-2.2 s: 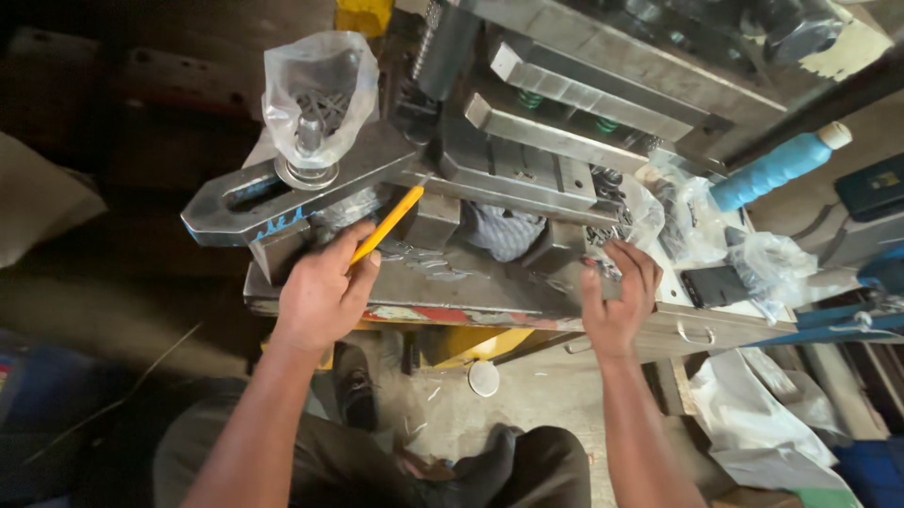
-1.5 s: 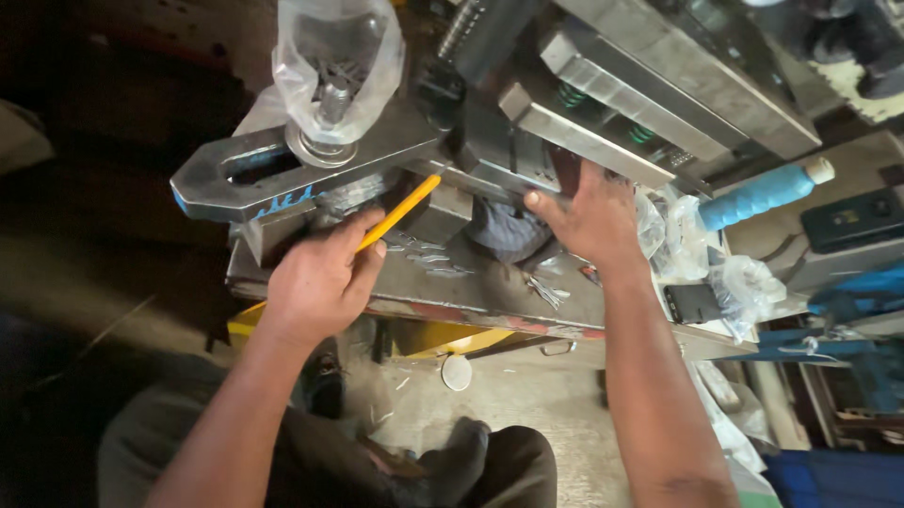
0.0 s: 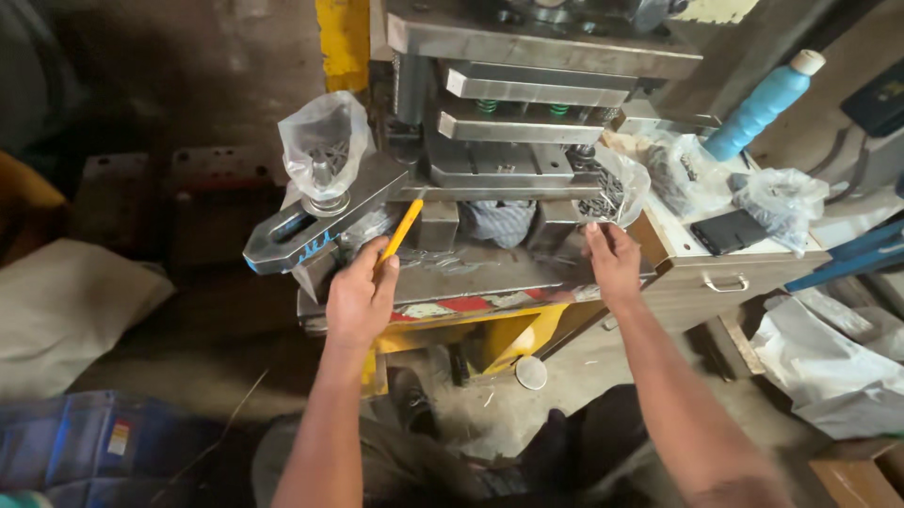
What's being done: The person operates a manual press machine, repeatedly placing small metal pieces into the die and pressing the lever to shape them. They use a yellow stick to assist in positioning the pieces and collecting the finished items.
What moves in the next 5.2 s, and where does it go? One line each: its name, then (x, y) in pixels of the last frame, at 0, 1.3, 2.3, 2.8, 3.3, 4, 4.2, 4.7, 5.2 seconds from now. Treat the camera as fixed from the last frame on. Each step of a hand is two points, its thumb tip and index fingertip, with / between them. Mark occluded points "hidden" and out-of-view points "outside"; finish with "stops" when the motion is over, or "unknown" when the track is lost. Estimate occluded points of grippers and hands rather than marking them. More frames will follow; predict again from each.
yellow stick with metal tip: (401, 230) (397, 260) (456, 189) (466, 173) (370, 242) (359, 251) (362, 250) (359, 250) (390, 226)
small metal pin: hidden hidden hidden hidden hidden (507, 172) (510, 171) (603, 197) hidden
left hand: (395, 257)/(386, 238) (384, 290)/(378, 272) (430, 214)/(431, 209) (454, 185)/(453, 181) (342, 272)/(343, 260) (327, 282)/(329, 268) (329, 282)/(330, 268) (328, 281)/(329, 269) (358, 255)/(359, 246)
right hand: (593, 228)/(586, 238) (599, 245)/(587, 253) (552, 269)/(554, 269) (545, 269)/(548, 270) (511, 244)/(535, 194) (515, 199)/(513, 189) (509, 201)/(526, 175) (592, 204)/(600, 194) (567, 257)/(566, 249)

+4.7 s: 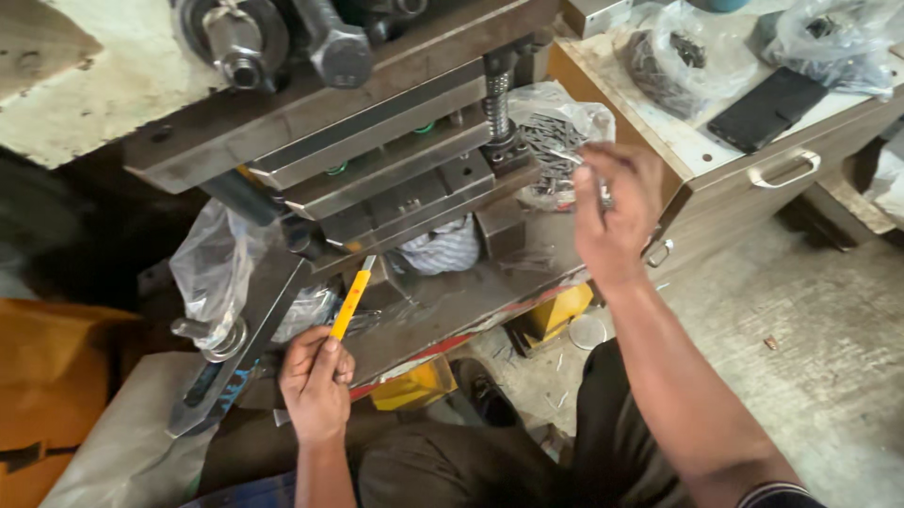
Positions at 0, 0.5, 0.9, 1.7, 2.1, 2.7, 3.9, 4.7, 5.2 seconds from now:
yellow stick with metal tip: (350, 301) (358, 277) (384, 201) (424, 192) (372, 293) (389, 286) (401, 274) (408, 269) (387, 279)
left hand: (331, 343)/(329, 331) (337, 320)/(335, 311) (373, 217)/(371, 212) (403, 223)/(402, 218) (345, 330)/(342, 324) (366, 325)/(364, 319) (385, 314)/(381, 306) (395, 307)/(392, 304) (367, 320)/(360, 313)
right hand: (558, 168)/(562, 155) (564, 224)/(562, 214) (559, 231)/(561, 221) (555, 231)/(559, 221) (484, 245)/(488, 194) (473, 215)/(467, 149) (492, 196)/(494, 141) (463, 180)/(479, 115) (449, 192)/(458, 127)

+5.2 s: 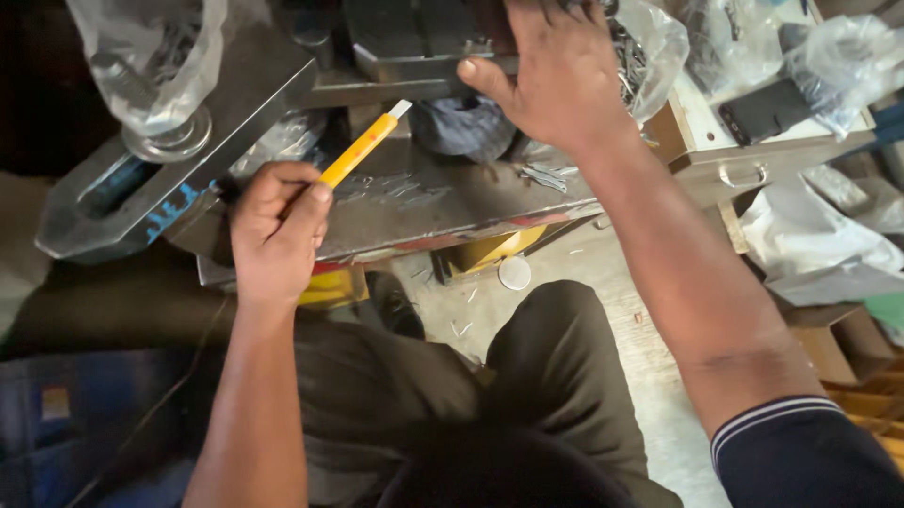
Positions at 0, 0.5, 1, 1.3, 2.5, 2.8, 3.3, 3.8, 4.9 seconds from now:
yellow stick with metal tip: (360, 148) (351, 154) (337, 157) (345, 160) (412, 134) (411, 135) (407, 143) (406, 141) (347, 152)
small metal pin: hidden hidden (525, 178) (560, 156) hidden hidden hidden hidden hidden
left hand: (323, 191)/(316, 179) (312, 196)/(304, 184) (297, 200)/(290, 189) (307, 202)/(303, 191) (388, 172)/(385, 166) (387, 172)/(386, 169) (381, 179)/(381, 173) (378, 180)/(377, 174) (322, 192)/(323, 186)
right hand: (470, 68)/outside (570, 170)/(573, 160) (546, 180)/(556, 171) (569, 170)/(575, 163) (507, 10)/outside (511, 24)/outside (508, 41)/outside (500, 71)/outside (445, 123)/(473, 21)

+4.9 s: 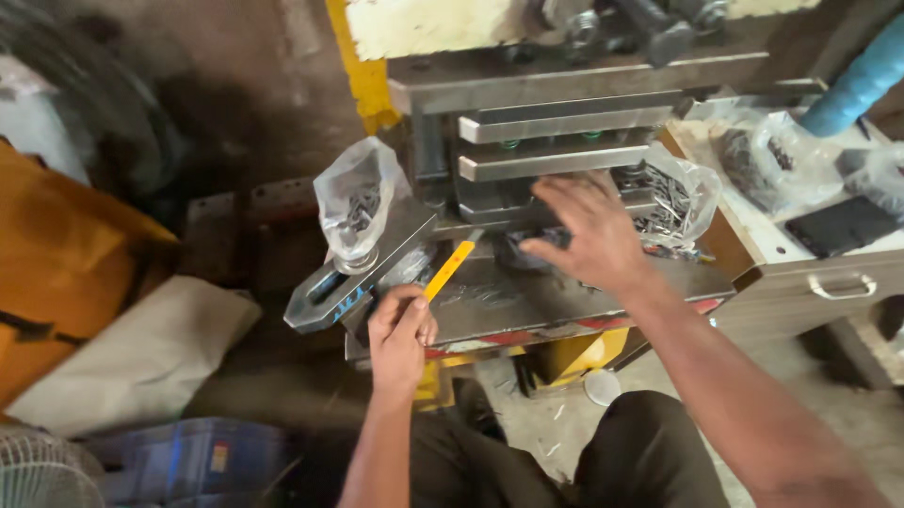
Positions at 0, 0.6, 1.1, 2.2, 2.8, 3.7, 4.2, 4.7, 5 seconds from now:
yellow stick with metal tip: (448, 270) (450, 201) (447, 225) (470, 210) (463, 274) stops
left hand: (427, 299)/(428, 295) (430, 213)/(433, 211) (427, 261)/(426, 259) (463, 238)/(459, 231) (435, 305)/(435, 299) (446, 305)/(447, 302) stops
right hand: (523, 246)/(542, 178) (475, 242)/(488, 184) (474, 242)/(486, 184) (476, 237)/(485, 165) (496, 218)/(492, 199) (505, 223)/(527, 172) (491, 227)/(491, 189) (493, 208)/(500, 201) (491, 224)/(499, 188)

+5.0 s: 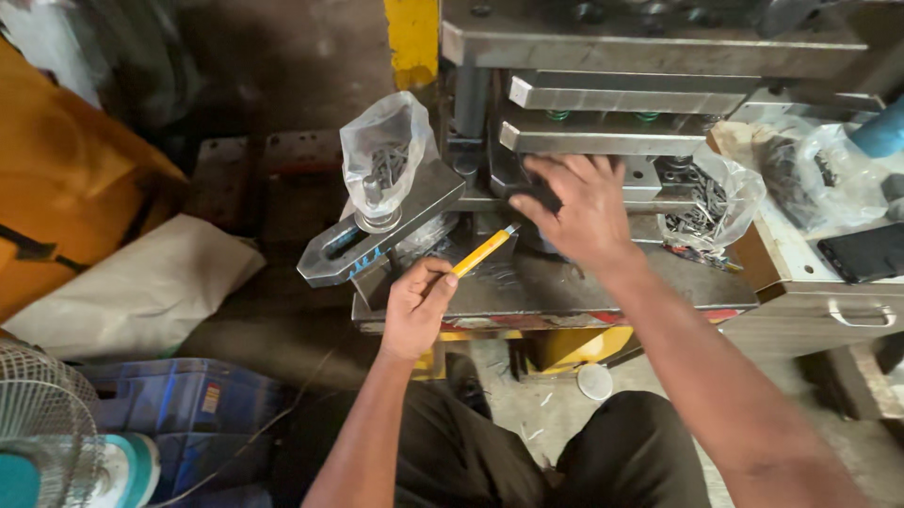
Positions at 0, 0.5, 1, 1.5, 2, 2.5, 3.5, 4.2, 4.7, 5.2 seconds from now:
yellow stick with metal tip: (480, 253) (481, 255) (472, 245) (471, 243) (458, 245) (473, 246) (500, 244) (509, 241) stops
left hand: (453, 278)/(453, 274) (452, 283)/(452, 279) (438, 276)/(439, 271) (439, 272)/(439, 266) (426, 276)/(425, 270) (445, 276)/(445, 269) (477, 276)/(477, 271) (488, 270)/(489, 269) stops
right hand: (514, 202)/(528, 164) (519, 202)/(534, 127) (518, 204)/(544, 146) (570, 289)/(572, 277) (543, 284)/(548, 280) (591, 260)/(590, 249) (551, 187)/(571, 126) (556, 161)/(582, 122) (551, 157)/(581, 118) (546, 154)/(578, 107)

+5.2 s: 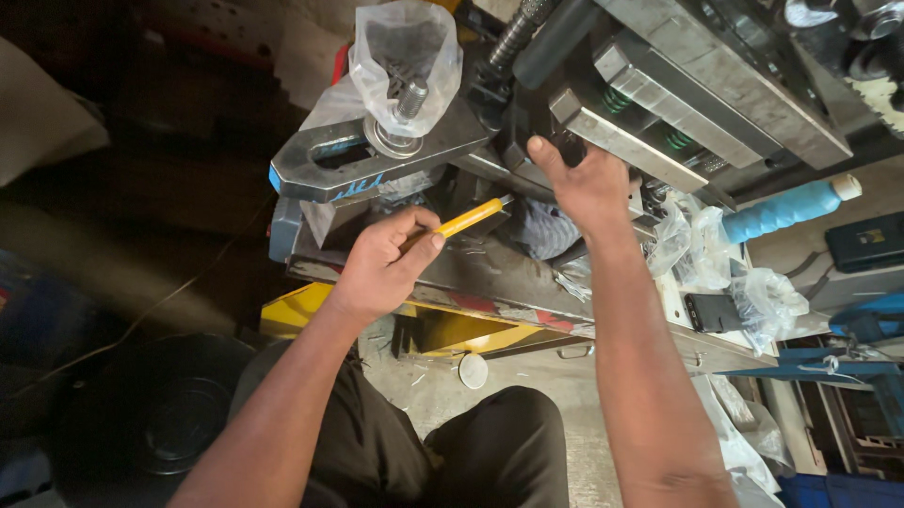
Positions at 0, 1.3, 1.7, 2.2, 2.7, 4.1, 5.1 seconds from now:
right hand: (530, 144)/(568, 111) (539, 139)/(572, 112) (539, 138)/(569, 118) (534, 140)/(570, 123) (542, 137)/(558, 121) (519, 132)/(559, 113) (540, 183)/(582, 127)

